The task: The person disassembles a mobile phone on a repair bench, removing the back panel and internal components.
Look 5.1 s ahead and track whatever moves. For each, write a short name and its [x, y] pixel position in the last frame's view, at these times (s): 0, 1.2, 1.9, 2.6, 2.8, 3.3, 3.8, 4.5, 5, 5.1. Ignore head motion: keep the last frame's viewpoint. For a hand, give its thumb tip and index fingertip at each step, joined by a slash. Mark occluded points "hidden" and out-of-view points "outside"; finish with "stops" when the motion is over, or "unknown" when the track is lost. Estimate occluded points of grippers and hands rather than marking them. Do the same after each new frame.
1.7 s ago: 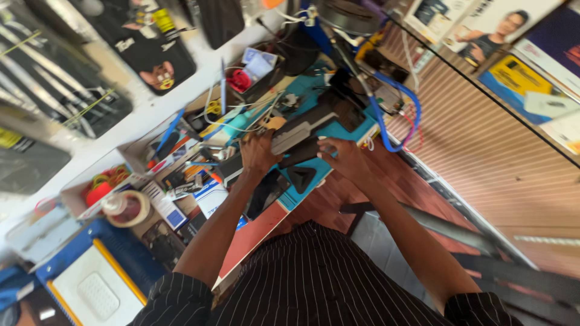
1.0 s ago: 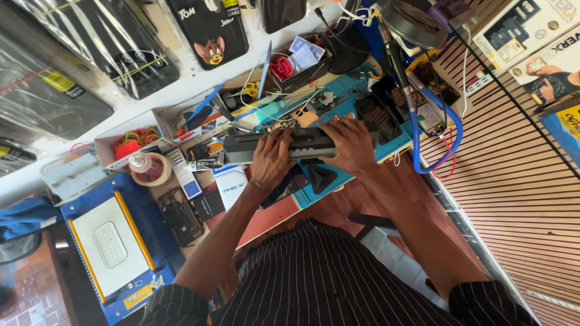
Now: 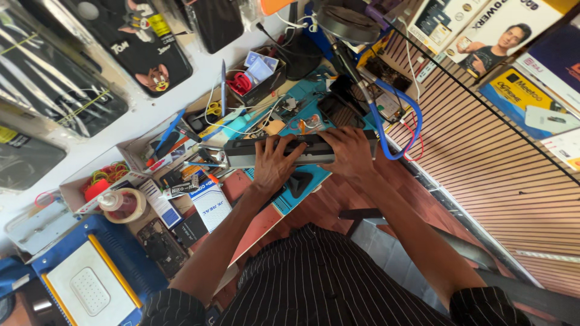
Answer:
black and grey soundbar speaker: [299, 149] [405, 136] [364, 132] [407, 129] [412, 128] [408, 133] [405, 138] [353, 155] [346, 162] [346, 160]
red charging cable: [420, 147] [420, 147] [420, 147] [452, 145] [457, 143] [461, 146] [510, 142] [415, 125] [413, 132] [415, 132]
left hand: [294, 166]/[305, 144] [380, 118]/[350, 121] [352, 108]/[361, 119] [397, 99]/[401, 114] [402, 97]/[406, 112] [398, 100]/[402, 122] [395, 108]/[397, 126] [340, 124]/[357, 138] [334, 131]/[351, 145] [335, 130]/[351, 146]
right hand: [322, 167]/[320, 131] [409, 167]/[437, 143] [419, 122]/[411, 127] [439, 110]/[442, 103] [443, 107]/[445, 102] [450, 110]/[452, 106] [474, 143]/[474, 140] [368, 148]/[366, 142] [358, 152]/[357, 147] [360, 152]/[358, 147]

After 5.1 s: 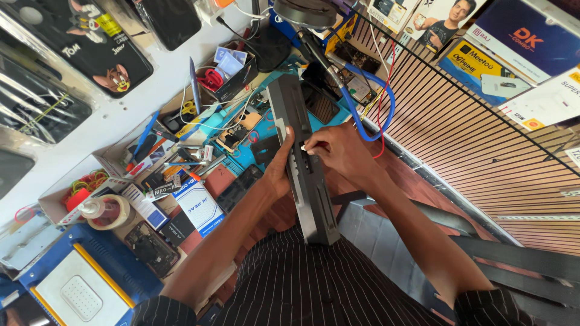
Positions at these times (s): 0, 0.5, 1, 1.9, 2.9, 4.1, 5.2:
black and grey soundbar speaker: [304, 159] [304, 163] [310, 148] [271, 120] [246, 86] [205, 117] [175, 140]
red charging cable: [381, 118] [383, 127] [354, 121] [328, 108] [259, 59] [306, 95] [292, 113]
dark blue phone back panel: [195, 86] [195, 86] [195, 86] [195, 86] [165, 104] [161, 143] [161, 143]
left hand: [287, 130]/[308, 143] [294, 130]/[306, 146] [280, 110]/[309, 123] [242, 109]/[260, 113] [169, 118]/[153, 106] [193, 116]/[198, 113] [132, 136]/[154, 139]
right hand: [310, 152]/[309, 147] [312, 149]/[306, 144] [347, 146]/[347, 137] [339, 142]/[339, 111] [294, 119]/[294, 77] [259, 130]/[244, 93] [312, 118]/[314, 117]

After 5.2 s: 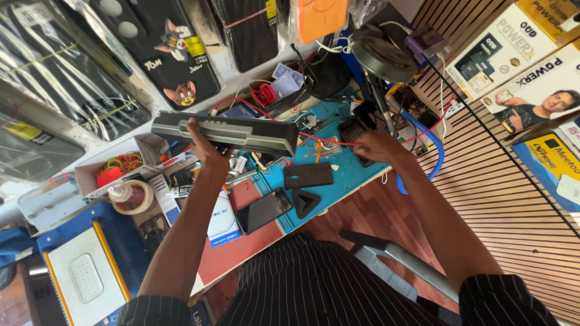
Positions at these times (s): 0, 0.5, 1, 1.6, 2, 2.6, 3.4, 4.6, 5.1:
black and grey soundbar speaker: [225, 133] [226, 126] [233, 118] [223, 116] [220, 121] [218, 124] [231, 115] [215, 118] [203, 124]
red charging cable: [344, 143] [322, 118] [315, 99] [307, 115] [343, 116] [328, 118] [345, 89] [331, 108] [331, 108]
left hand: [191, 119]/[206, 126] [197, 116]/[203, 128] [203, 118]/[211, 125] [178, 119]/[204, 123] [179, 125]/[205, 123] [179, 128]/[201, 129] [189, 121]/[211, 120] [184, 124]/[206, 128] [192, 149]/[154, 113]
right hand: [356, 151]/[357, 151] [332, 116]/[323, 104] [318, 102]/[324, 97] [311, 112]/[313, 107] [294, 127]/[279, 123] [286, 139]/[277, 135] [278, 73]/[278, 62] [253, 97]/[234, 89] [239, 116]/[222, 88]

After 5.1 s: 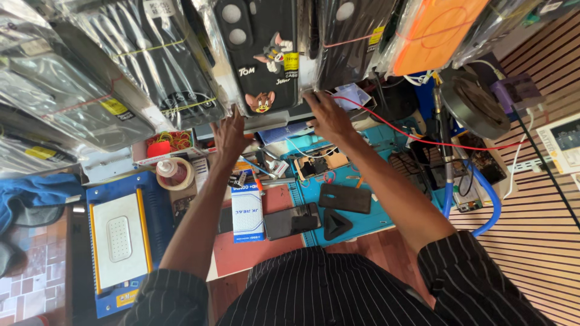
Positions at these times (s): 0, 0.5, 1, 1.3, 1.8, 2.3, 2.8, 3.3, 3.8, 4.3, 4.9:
black and grey soundbar speaker: [267, 120] [263, 121] [259, 122] [265, 120] [251, 118] [256, 121] [256, 124] [253, 114] stops
phone display with silver back: [410, 172] [410, 172] [410, 172] [410, 172] [410, 172] [410, 172] [410, 172] [410, 172] [410, 172] [410, 172] [416, 209]
left hand: [255, 141]/[234, 100] [226, 131]/[223, 120] [234, 132]/[234, 119] [234, 135]/[225, 117] [214, 137]/[202, 117] [223, 138]/[216, 125] [199, 141]/[195, 130] [221, 141]/[209, 120] [305, 148]/[306, 140] [399, 201]/[399, 200] [429, 194]/[428, 189]
right hand: [311, 123]/[304, 93] [307, 125]/[305, 92] [315, 124]/[305, 97] [324, 118]/[311, 93] [308, 123]/[301, 96] [315, 115]/[309, 97] [313, 112]/[308, 105] [309, 132]/[302, 114] [412, 194]/[419, 181] [420, 212]/[449, 191] [447, 206]/[461, 188]

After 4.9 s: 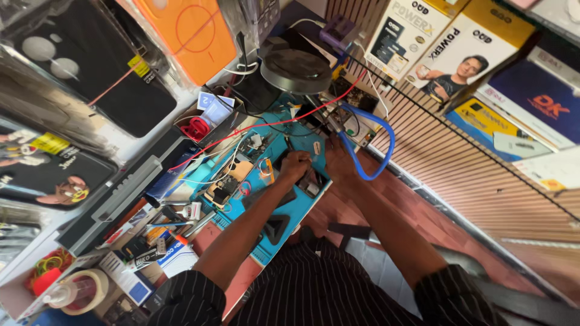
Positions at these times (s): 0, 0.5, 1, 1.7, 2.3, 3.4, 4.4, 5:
phone display with silver back: [308, 178] [311, 167] [317, 163] [338, 152] [300, 140] [270, 266] outside outside
left hand: [309, 161]/[307, 156] [313, 141]/[308, 134] [312, 137]/[310, 131] [310, 137]/[312, 137] [266, 132]/[280, 132] [251, 260]/[260, 252] outside outside
right hand: [327, 160]/[327, 140] [324, 136]/[324, 110] [330, 127]/[325, 110] [357, 149]/[348, 141] [315, 136]/[315, 135] [270, 281]/[264, 263] outside outside

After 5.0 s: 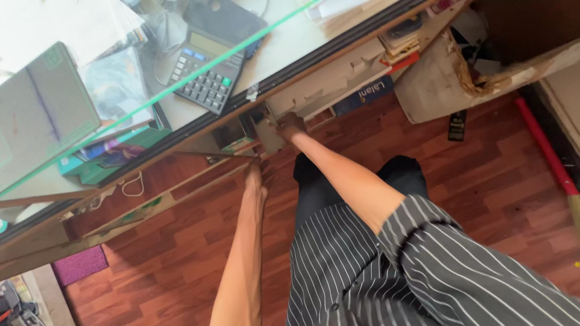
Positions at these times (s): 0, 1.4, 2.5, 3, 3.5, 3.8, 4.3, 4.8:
left hand: [255, 150]/[263, 153] outside outside outside outside outside outside outside
right hand: [273, 124]/[282, 127] outside outside outside outside outside outside outside

